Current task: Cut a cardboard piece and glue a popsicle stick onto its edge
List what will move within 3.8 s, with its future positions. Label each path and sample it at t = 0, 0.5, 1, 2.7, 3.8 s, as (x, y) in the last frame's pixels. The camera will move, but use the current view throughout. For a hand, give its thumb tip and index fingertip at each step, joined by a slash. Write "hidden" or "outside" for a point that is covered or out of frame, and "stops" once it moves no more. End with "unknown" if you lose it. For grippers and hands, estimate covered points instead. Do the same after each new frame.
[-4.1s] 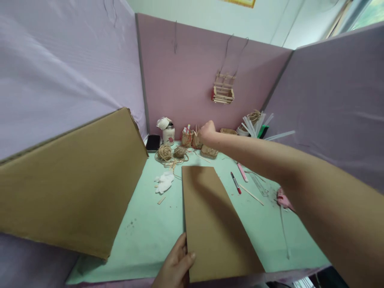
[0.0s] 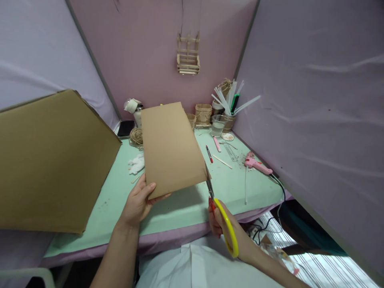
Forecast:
small rectangular cardboard sheet: (172, 148) (172, 147) (172, 147) (175, 149) (173, 156)
left hand: (157, 181)/(153, 164) (155, 181)/(152, 164) (155, 181)/(152, 164) (165, 188)/(158, 168) (165, 194)/(157, 176)

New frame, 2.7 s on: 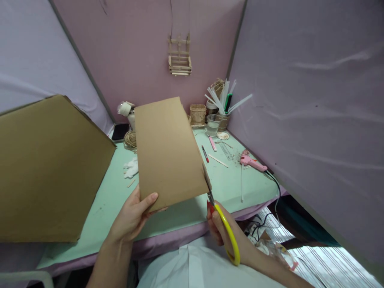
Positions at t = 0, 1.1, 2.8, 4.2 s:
small rectangular cardboard sheet: (169, 151) (167, 158) (156, 161) (148, 167)
scissors with red and yellow handles: (213, 204) hidden (201, 195) (191, 163)
left hand: (159, 191)/(153, 171) (159, 197)/(152, 179) (145, 190)/(140, 177) (139, 189)/(137, 179)

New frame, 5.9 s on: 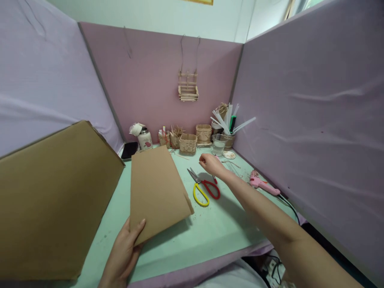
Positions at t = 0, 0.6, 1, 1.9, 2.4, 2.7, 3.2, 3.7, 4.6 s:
small rectangular cardboard sheet: (158, 190) (158, 193) (158, 192) (157, 189) (158, 190) (160, 191) (159, 191) (162, 185) (153, 178)
small woven twine basket: (188, 144) (187, 143) (192, 145) (231, 165) (204, 153) (202, 156) (191, 145) (194, 147) (194, 147)
left hand: (146, 215)/(144, 204) (145, 216)/(142, 207) (146, 215)/(144, 206) (150, 213)/(146, 203) (147, 217)/(143, 204) (148, 219)/(145, 205) (145, 219)/(143, 204) (146, 223)/(146, 204) (139, 216)/(136, 200)
right hand: (198, 161)/(199, 160) (190, 144)/(191, 139) (194, 144)/(195, 142) (246, 171)/(242, 166) (214, 157)/(213, 154) (209, 158)/(208, 156) (191, 147)/(193, 143) (199, 180)/(195, 189) (202, 191)/(200, 186)

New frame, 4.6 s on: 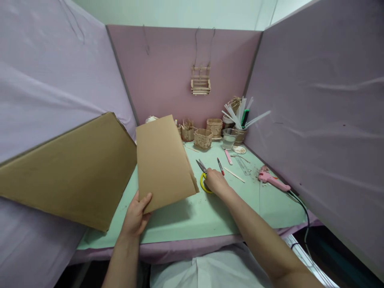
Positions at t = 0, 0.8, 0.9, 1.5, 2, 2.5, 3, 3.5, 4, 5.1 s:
small rectangular cardboard sheet: (164, 162) (169, 160) (168, 161) (166, 151) (195, 141) (207, 146) (209, 146) (219, 140) (219, 140) (218, 148)
scissors with red and yellow handles: (205, 174) (206, 174) (206, 174) (239, 196) (224, 215) (223, 210) (224, 211) (226, 219) (227, 221) (230, 216)
left hand: (152, 191)/(150, 180) (156, 193)/(154, 179) (155, 192)/(153, 179) (163, 177)/(157, 169) (192, 164)/(187, 159) (203, 169)/(199, 164) (203, 172)/(201, 167) (206, 175)/(204, 176) (209, 176)/(204, 177) (214, 180)/(210, 181)
right hand: (208, 180)/(207, 175) (207, 180)/(209, 174) (208, 180)/(209, 174) (238, 204)/(238, 201) (225, 227)/(225, 232) (225, 219)/(220, 227) (225, 221)/(224, 230) (220, 237)/(225, 227) (222, 231)/(228, 229) (228, 223)/(229, 233)

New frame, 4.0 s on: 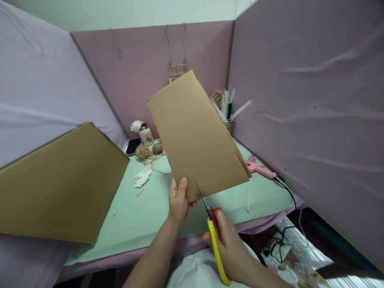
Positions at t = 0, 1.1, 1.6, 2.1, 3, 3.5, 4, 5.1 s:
small rectangular cardboard sheet: (195, 138) (197, 147) (191, 150) (193, 154) (192, 152) (188, 152) (149, 137) (177, 152)
scissors with red and yellow handles: (211, 218) (212, 212) hidden hidden (208, 215) (206, 216) hidden (234, 172)
left hand: (186, 176)/(185, 177) (193, 179)/(193, 180) (188, 182)/(188, 183) (190, 185)/(190, 189) (187, 182)/(191, 183) (185, 185)/(191, 186) (150, 164)/(155, 162) (160, 175)/(165, 175)
right hand: (205, 229)/(211, 226) (208, 221)/(212, 229) unknown

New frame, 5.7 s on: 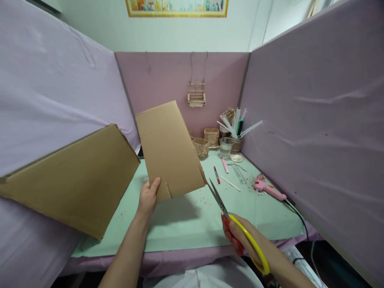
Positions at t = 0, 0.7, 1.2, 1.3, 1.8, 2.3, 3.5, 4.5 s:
small rectangular cardboard sheet: (169, 150) (201, 167) (216, 153) (217, 155) (194, 148) (211, 160) (213, 162) (212, 163)
scissors with red and yellow handles: (227, 216) (233, 181) (237, 178) (237, 180) (214, 226) (204, 214) (205, 213) hidden
left hand: (161, 177)/(164, 176) (171, 176)/(174, 178) (200, 188)/(199, 185) (198, 189)/(196, 186) (171, 184)/(171, 181) (186, 188)/(186, 186) (187, 188)/(187, 186) (187, 189)/(188, 188)
right hand: (227, 220)/(229, 236) (214, 186)/(220, 188) (215, 174)/(218, 177) (214, 177)/(218, 180) (212, 238)/(211, 241) (205, 227)/(202, 234) (204, 225)/(205, 235) unknown

